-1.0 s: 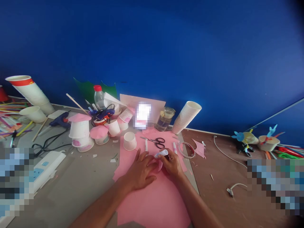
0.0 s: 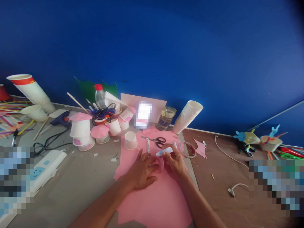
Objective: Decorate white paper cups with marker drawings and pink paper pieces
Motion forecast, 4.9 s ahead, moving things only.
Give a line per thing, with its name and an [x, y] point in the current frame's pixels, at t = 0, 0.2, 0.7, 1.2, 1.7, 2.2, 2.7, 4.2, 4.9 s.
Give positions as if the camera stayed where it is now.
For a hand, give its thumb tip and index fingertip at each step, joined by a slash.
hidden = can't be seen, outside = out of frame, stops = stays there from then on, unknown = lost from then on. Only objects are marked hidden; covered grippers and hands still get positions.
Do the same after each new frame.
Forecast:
white and blue glue stick: [164, 152] [161, 155] [162, 154] [164, 154] [161, 153] [160, 153] hidden [162, 143] [159, 148]
pink paper circle: [158, 165] [157, 165] [157, 164] [158, 166] [158, 164] [156, 163] [157, 163] [149, 150] [143, 147]
left hand: [157, 179]/[160, 170] [156, 179]/[161, 168] [157, 179]/[161, 168] [157, 181]/[162, 171] [157, 178]/[163, 164] [152, 165]/[158, 169] [147, 163]/[154, 167] [141, 155]/[149, 155] [138, 146]/[136, 139]
right hand: [163, 151]/[162, 150] [159, 156]/[158, 155] [160, 155]/[159, 153] [162, 154]/[162, 152] [159, 155]/[158, 152] [159, 154]/[158, 153] unknown

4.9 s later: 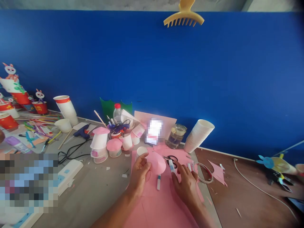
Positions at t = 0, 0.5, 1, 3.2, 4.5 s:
white and blue glue stick: [171, 167] hidden hidden [165, 172] [165, 172]
pink paper circle: [156, 163] [158, 167] [155, 169] [163, 156] [155, 160]
white paper cup with marker drawing: [142, 153] [142, 153] [142, 153] [155, 165] [151, 167]
left hand: [151, 162]/[149, 154] [154, 164]/[151, 154] [154, 165]/[150, 155] [153, 172]/[152, 157] [151, 171]/[151, 157]
right hand: [175, 173]/[173, 161] [166, 179]/[175, 157] [152, 180]/[155, 160] [166, 158]/[167, 151] [159, 164]/[162, 150]

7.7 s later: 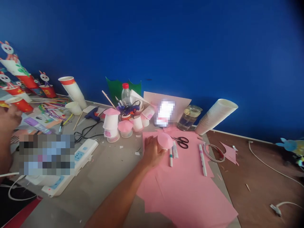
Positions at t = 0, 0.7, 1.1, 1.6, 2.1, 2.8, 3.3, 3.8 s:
pink paper circle: [165, 141] [169, 137] [174, 139] [172, 139] [171, 140] [170, 139] [167, 134] [164, 132]
white paper cup with marker drawing: [161, 148] [166, 149] [171, 151] [169, 151] [169, 152] [168, 151] [165, 147] [163, 142]
left hand: [163, 149]/[162, 140] [168, 148]/[169, 143] [168, 146]/[174, 150] [167, 144]/[173, 151] [167, 145]/[173, 151] [165, 145]/[173, 151] [162, 141]/[169, 143] [159, 137]/[166, 138]

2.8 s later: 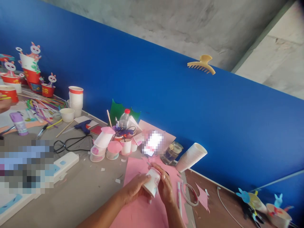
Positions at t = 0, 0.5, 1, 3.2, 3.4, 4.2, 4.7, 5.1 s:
pink paper circle: [156, 169] [153, 164] [152, 161] [155, 163] stops
white paper cup with marker drawing: [152, 182] [150, 177] [148, 172] [150, 173] [150, 172] [149, 174] [146, 173] [146, 174]
left hand: [151, 174]/[156, 183] [148, 170]/[154, 174] [146, 165]/[152, 168] [149, 166]/[154, 166] [149, 166]/[153, 165] unknown
right hand: [162, 174]/[154, 166] [167, 172]/[163, 160] [158, 177]/[161, 163] [157, 180]/[162, 162] [153, 181]/[161, 164] [151, 185]/[159, 166] [159, 179]/[162, 166] [161, 173]/[160, 168]

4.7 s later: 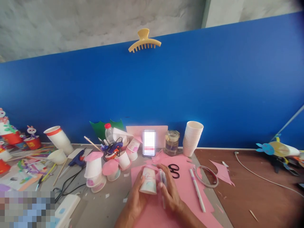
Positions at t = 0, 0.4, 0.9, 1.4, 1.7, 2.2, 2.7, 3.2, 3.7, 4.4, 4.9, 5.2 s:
pink paper circle: [151, 168] [152, 168] [154, 169] [154, 170] [154, 170] [152, 171] [153, 170] [154, 171] stops
white paper cup with marker drawing: [149, 181] [150, 183] [152, 185] [152, 186] [153, 186] [152, 186] [152, 185] [152, 186] [153, 187] stops
left hand: [145, 175]/[146, 165] [146, 177]/[146, 166] [148, 180]/[147, 168] [149, 180]/[147, 168] [149, 180]/[148, 168] [151, 182]/[146, 167] [148, 178]/[149, 169] [148, 179]/[150, 171] [149, 180]/[151, 170] [150, 181]/[152, 172] [151, 181]/[155, 173] [152, 181]/[155, 173]
right hand: [162, 184]/[160, 167] [162, 175]/[160, 169] [162, 175]/[157, 174] [163, 174]/[158, 174] [163, 175]/[158, 174] [161, 178]/[160, 166] [160, 177]/[159, 166] [159, 177]/[155, 171] stops

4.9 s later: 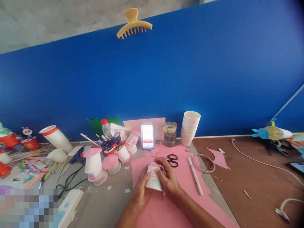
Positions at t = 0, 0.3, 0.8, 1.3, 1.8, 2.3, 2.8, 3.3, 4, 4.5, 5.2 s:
pink paper circle: [154, 164] [154, 164] [154, 164] [149, 160] [149, 159] [155, 161] [154, 161] [154, 162] [153, 162] [150, 161] [145, 161]
white paper cup with marker drawing: [154, 178] [154, 178] [154, 178] [150, 175] [147, 172] [152, 178] [154, 179] [156, 181] [155, 178] [153, 175] [147, 172]
right hand: [157, 168]/[155, 160] [157, 168]/[156, 160] [157, 168]/[154, 161] [161, 163]/[160, 156] [162, 161]/[161, 155] [162, 159]/[163, 166] [160, 163]/[160, 169] [161, 163]/[157, 164] [163, 162]/[159, 157] [168, 156]/[165, 153] [163, 167]/[161, 159]

